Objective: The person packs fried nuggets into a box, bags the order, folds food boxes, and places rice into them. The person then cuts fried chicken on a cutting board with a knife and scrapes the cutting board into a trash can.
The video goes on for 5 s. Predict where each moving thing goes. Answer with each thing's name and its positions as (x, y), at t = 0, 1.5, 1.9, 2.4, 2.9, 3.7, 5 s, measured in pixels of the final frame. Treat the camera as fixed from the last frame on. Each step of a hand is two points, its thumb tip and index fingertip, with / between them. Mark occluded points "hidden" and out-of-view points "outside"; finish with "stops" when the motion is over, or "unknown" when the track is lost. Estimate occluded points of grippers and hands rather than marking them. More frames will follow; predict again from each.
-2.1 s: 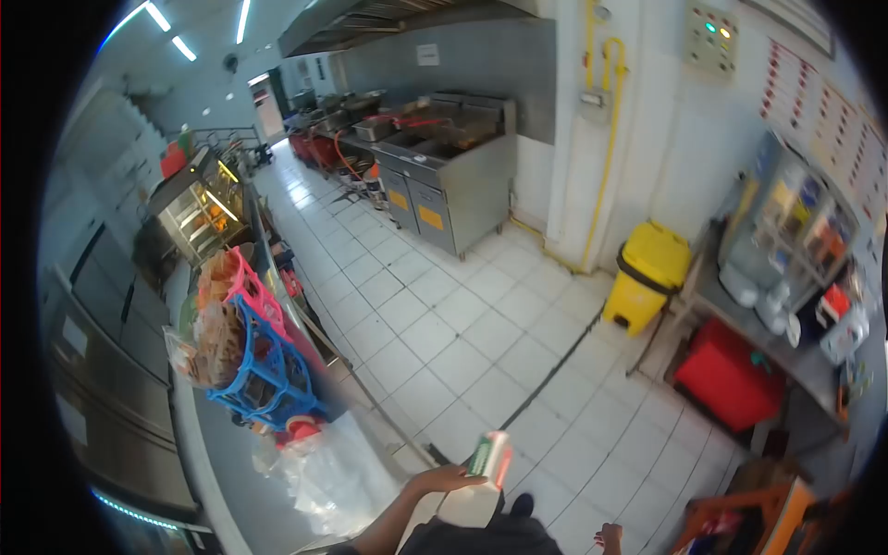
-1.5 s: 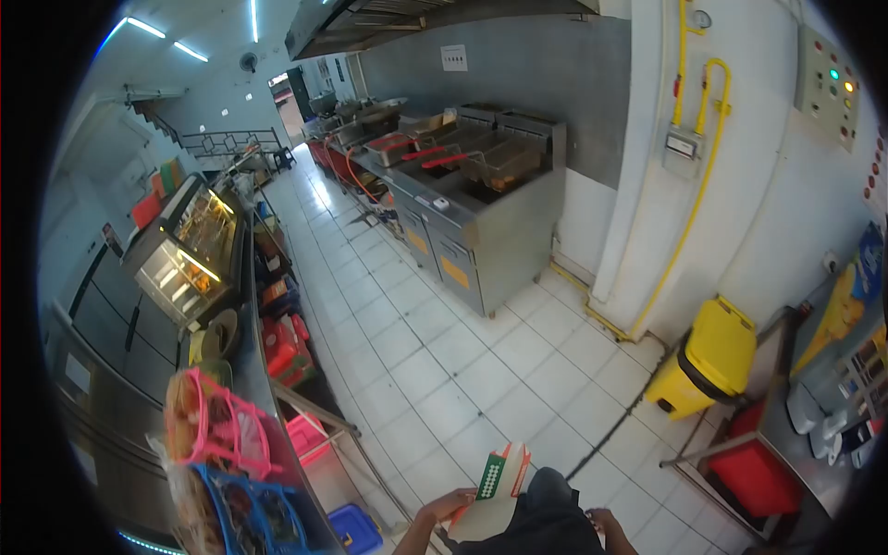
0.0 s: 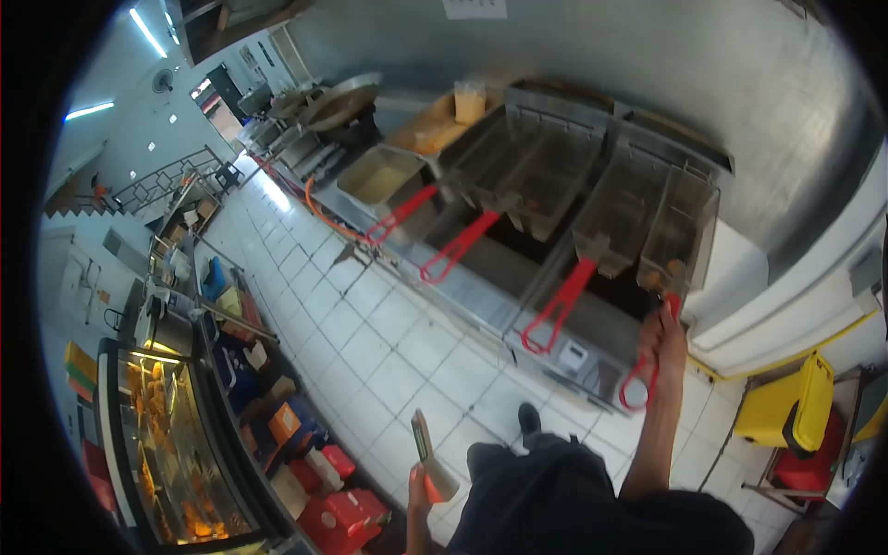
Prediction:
white paper food box with green and orange sides: (433, 463) (440, 396) (427, 439) (437, 426) (427, 441) (432, 441) (643, 223)
wire fryer basket with red handle: (679, 239) (681, 232) (662, 277) (658, 280) (659, 280) (660, 279) (723, 160)
bunch of fried nuggets: (663, 275) (674, 260) (656, 302) (655, 306) (652, 306) (653, 304) (764, 221)
left hand: (418, 468)/(429, 467) (431, 385)/(438, 391) (425, 432)/(430, 443) (433, 415)/(436, 424) (427, 431)/(429, 442) (432, 434)/(434, 445) (629, 219)/(641, 218)
right hand: (672, 304)/(660, 317) (651, 344)/(644, 360) (636, 371)/(630, 388) (624, 377)/(627, 370) (623, 379)/(623, 371) (633, 368)/(630, 364) (667, 395)/(664, 397)

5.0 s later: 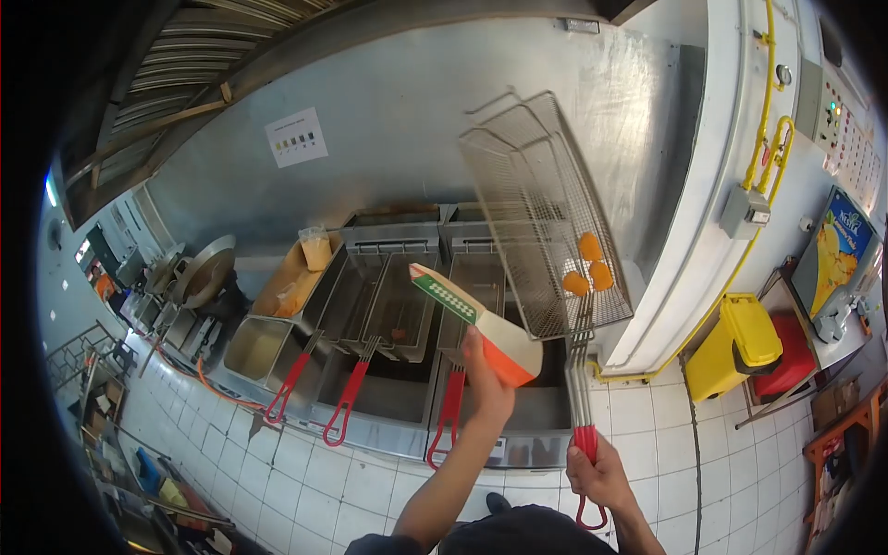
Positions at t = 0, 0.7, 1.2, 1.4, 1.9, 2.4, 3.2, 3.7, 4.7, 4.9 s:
white paper food box with green and orange sides: (483, 327) (483, 322) (462, 340) (422, 396) (377, 511) outside hidden hidden hidden hidden
wire fryer basket with red handle: (545, 222) (479, 225) (556, 186) (572, 247) (534, 307) hidden hidden hidden hidden hidden
bunch of fried nuggets: (590, 269) (523, 339) (493, 352) (447, 427) (412, 531) outside hidden hidden hidden hidden
left hand: (467, 333)/(481, 322) (466, 333)/(487, 306) (431, 359)/(465, 325) (393, 422)/(432, 383) (358, 541)/(382, 505) outside unknown
right hand: (570, 450)/(570, 452) (570, 435)/(577, 425) (602, 404)/(605, 412) (599, 400)/(602, 411) (551, 372)/(554, 380) (489, 509)/(484, 513) outside unknown

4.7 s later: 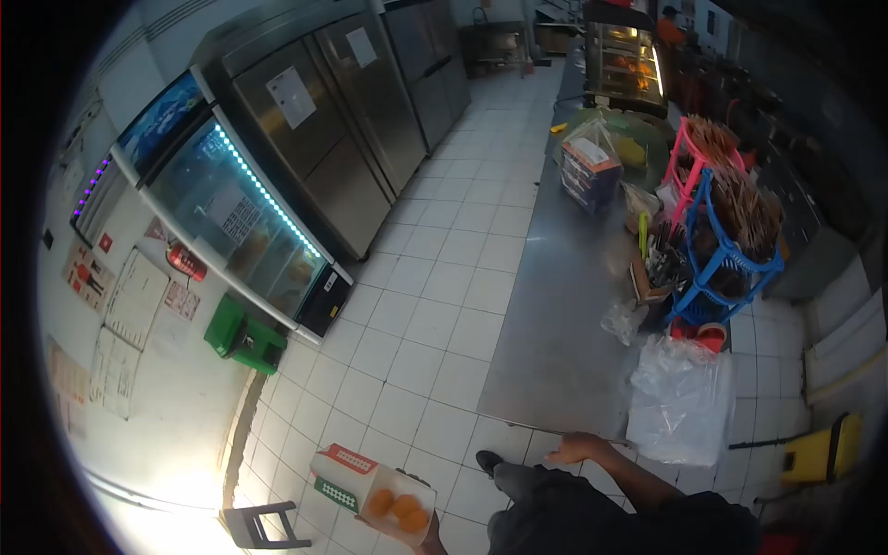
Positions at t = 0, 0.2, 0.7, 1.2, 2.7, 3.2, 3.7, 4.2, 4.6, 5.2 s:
white paper food box with green and orange sides: (372, 494) (341, 389) (371, 204) (473, 130) (593, 94) (598, 91) (625, 117) (571, 229) (578, 221) (545, 223)
bunch of fried nuggets: (400, 509) (358, 413) (371, 224) (470, 143) (583, 101) (587, 98) (611, 122) (547, 226) (557, 215) hidden
green-edged sauce sachet: hidden hidden hidden hidden (590, 84) (589, 96) (600, 125) (550, 228) (561, 217) hidden
left hand: (359, 515)/(377, 480) (318, 403)/(355, 377) (347, 205)/(387, 201) (450, 125)/(485, 135) (578, 84)/(601, 101) (584, 85)/(608, 93) (602, 104)/(614, 112) (566, 222)/(575, 222) (585, 213)/(596, 210) (542, 213)/(549, 213)
right hand: (547, 460)/(565, 457) (518, 389)/(536, 397) (647, 210)/(644, 215) (721, 208)/(718, 210) (591, 80)/(594, 86) (608, 88)/(620, 100) (617, 129)/(633, 141) (574, 234)/(582, 253) (590, 231)/(603, 238) (535, 234)/(551, 231)

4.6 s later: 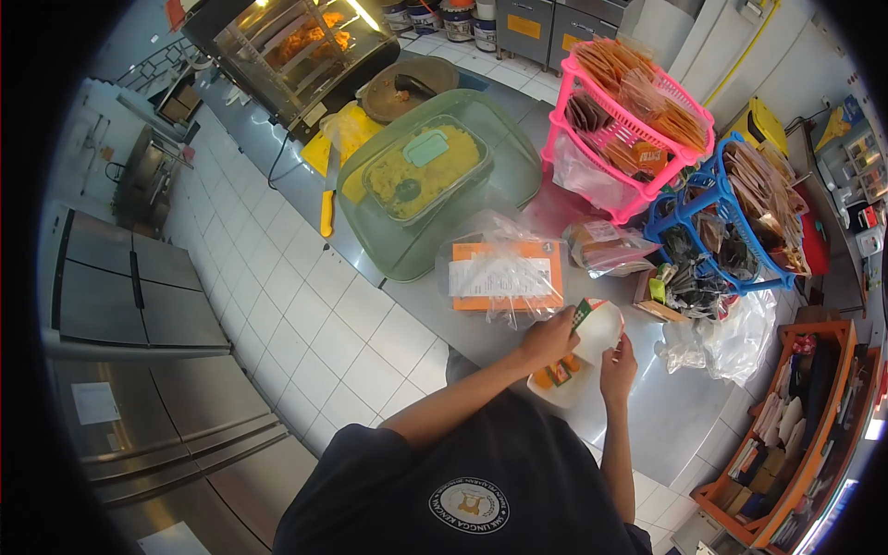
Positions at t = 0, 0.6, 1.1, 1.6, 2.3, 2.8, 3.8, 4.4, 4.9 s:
white paper food box with green and orange sides: (577, 352) (549, 393) (549, 394) (560, 359) (574, 362) (519, 314) (513, 282) stops
left hand: (576, 338)/(571, 314) (528, 385)/(530, 374) (531, 405)/(527, 394) (541, 361)/(544, 357) (556, 368)/(551, 354) (443, 254)/(437, 250) (447, 263)/(449, 244) (491, 317)/(497, 256) (488, 315)/(495, 246)
right hand: (606, 349)/(616, 334) (566, 415)/(577, 397) (565, 411)/(561, 407) (585, 371)/(573, 364) (593, 365)/(590, 358) (545, 300)/(514, 286) (513, 270)/(518, 274) (529, 318)/(535, 310) (538, 269)/(540, 266)

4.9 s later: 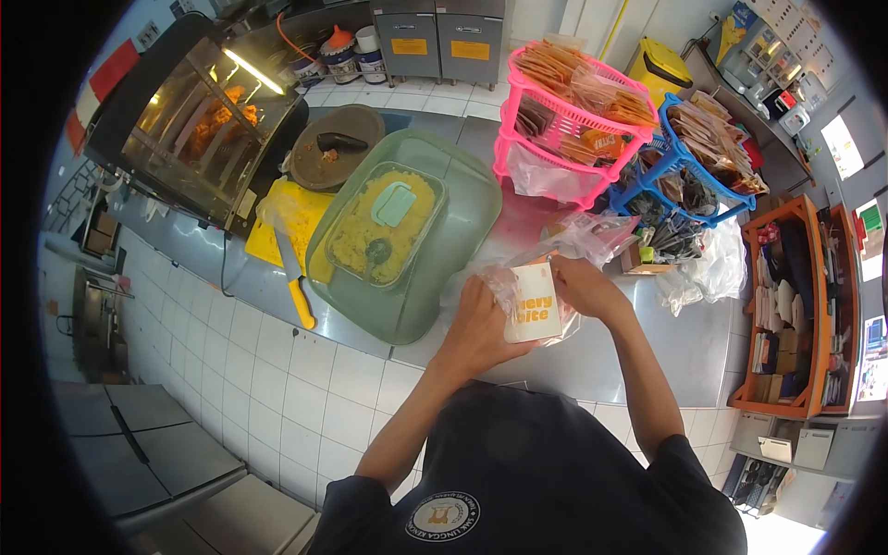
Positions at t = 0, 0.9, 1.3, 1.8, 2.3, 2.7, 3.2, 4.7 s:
white paper food box with green and orange sides: (531, 302) (519, 296) (519, 296) (519, 296) (519, 296) (519, 296) (565, 232) (620, 293)
clear plastic bag with orange and blue boxes: (527, 296) (531, 286) (512, 302) (501, 297) (529, 312) (521, 315) (585, 247) (604, 310)
left hand: (536, 344)/(519, 280) (486, 311)/(488, 306) (533, 315)/(530, 291) (503, 306)/(501, 275) (547, 313)/(540, 306) (540, 306)/(529, 306) (652, 98)/(629, 121) (656, 308)/(657, 308)
right hand: (554, 283)/(553, 279) (572, 263)/(572, 258) (553, 288)/(556, 261) (505, 283)/(505, 261) (473, 366)/(498, 343) (533, 388)/(539, 358) (593, 310)/(662, 275) (653, 292)/(642, 293)

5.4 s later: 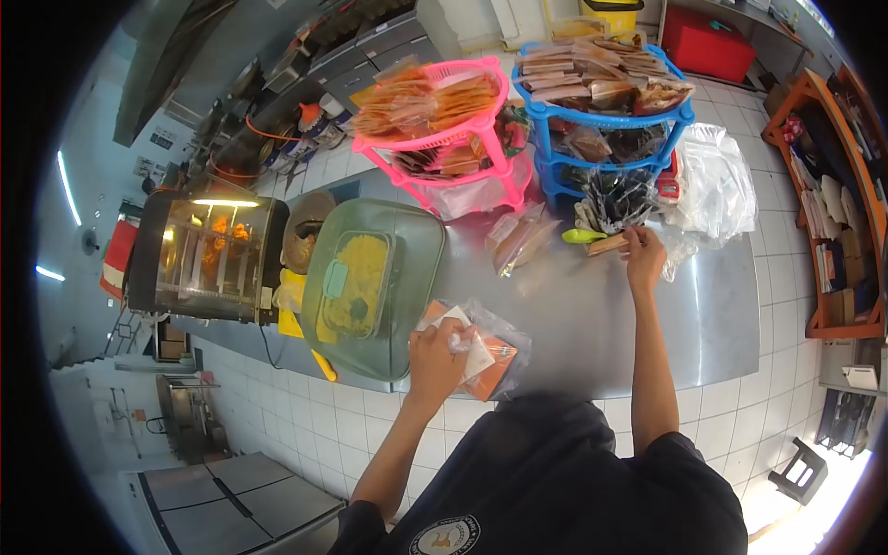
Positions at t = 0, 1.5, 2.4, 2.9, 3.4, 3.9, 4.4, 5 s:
clear plastic bag with orange and blue boxes: (473, 350) (447, 354) (444, 354) (443, 355) (444, 353) (436, 347) (449, 358) (744, 397)
left hand: (471, 337)/(461, 338) (453, 350)/(450, 339) (452, 351)/(449, 339) (455, 355)/(453, 342) (452, 365)/(449, 357) (435, 348)/(440, 344) (445, 366)/(440, 347) (722, 378)/(720, 371)
right hand: (631, 228)/(628, 231) (470, 328)/(468, 328) (467, 339)/(463, 330) (468, 338)/(465, 335) (465, 319)/(464, 318) (485, 336)/(481, 339) (453, 366)/(445, 350) (751, 393)/(758, 388)

